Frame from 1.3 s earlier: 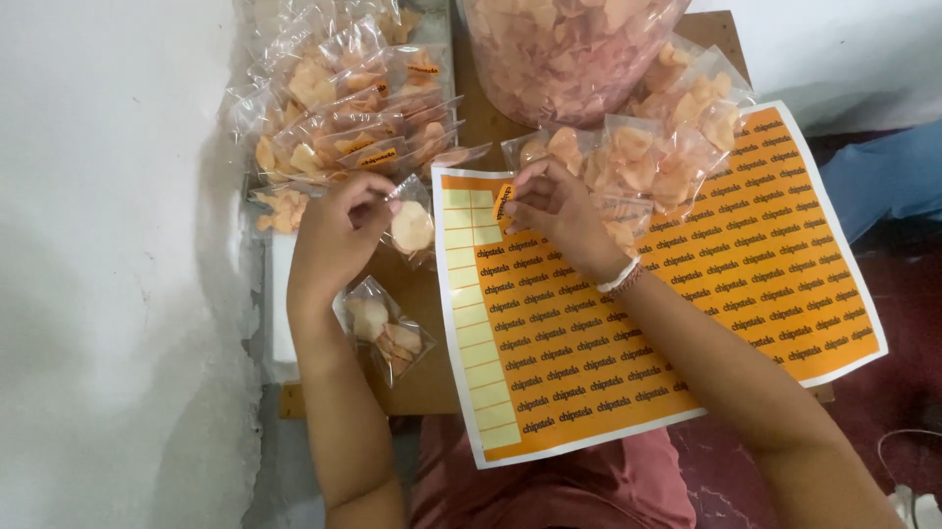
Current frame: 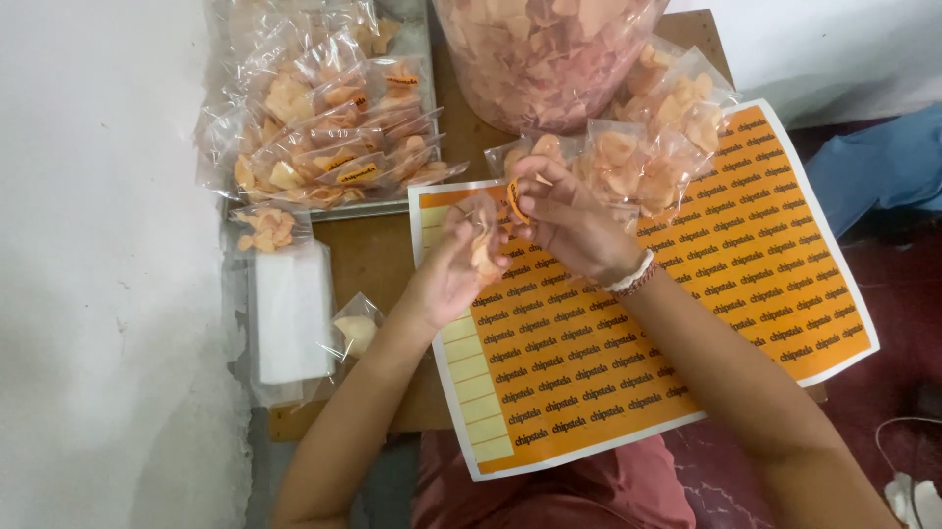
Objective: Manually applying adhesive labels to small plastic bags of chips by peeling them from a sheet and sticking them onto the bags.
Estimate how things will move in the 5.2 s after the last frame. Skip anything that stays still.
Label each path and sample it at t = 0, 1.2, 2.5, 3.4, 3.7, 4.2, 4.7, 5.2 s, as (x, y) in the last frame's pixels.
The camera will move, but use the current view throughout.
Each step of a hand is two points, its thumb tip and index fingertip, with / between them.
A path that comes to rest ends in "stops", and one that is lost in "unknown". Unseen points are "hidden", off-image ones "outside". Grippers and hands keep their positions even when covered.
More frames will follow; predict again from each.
small clear bag of chips: (481, 240) (489, 205) (492, 202) (482, 200) (499, 206) (497, 207) (493, 205) (487, 205)
orange chipstela label: (514, 201) (510, 202) (497, 219) (491, 213) (505, 219) (506, 221) (498, 224) (492, 220)
left hand: (472, 221)/(483, 201) (486, 217)/(478, 179) (503, 227)/(486, 178) (486, 210)/(472, 169) (498, 220)/(485, 177) (496, 221)/(485, 181) (478, 218)/(475, 180) (469, 213)/(468, 177)
right hand: (524, 201)/(511, 168) (528, 202)/(518, 186) (511, 217)/(507, 197) (561, 164)/(547, 144) (492, 218)/(513, 187) (477, 218)/(512, 220) (501, 210)/(503, 211) (518, 203)/(498, 199)

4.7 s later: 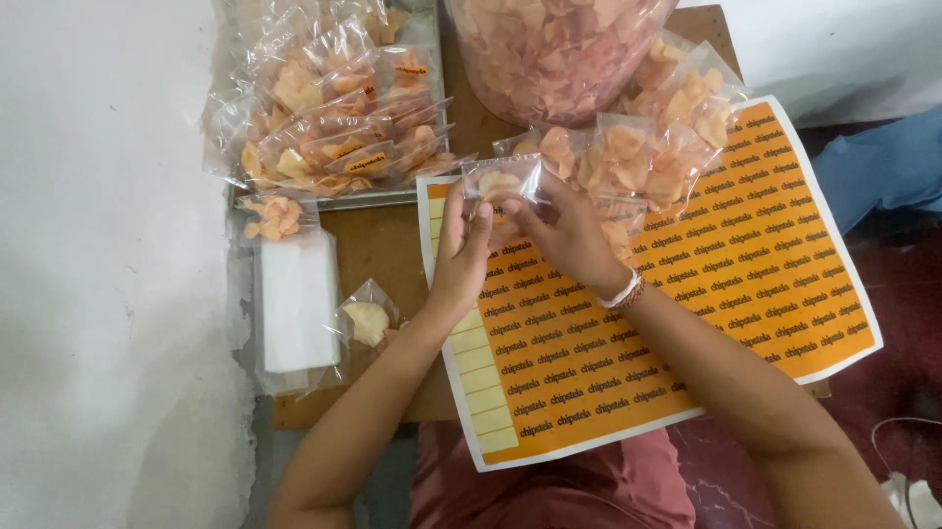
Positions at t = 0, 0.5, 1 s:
right hand: (510, 201)/(511, 202) (527, 194)/(506, 190) (550, 190)/(541, 173)

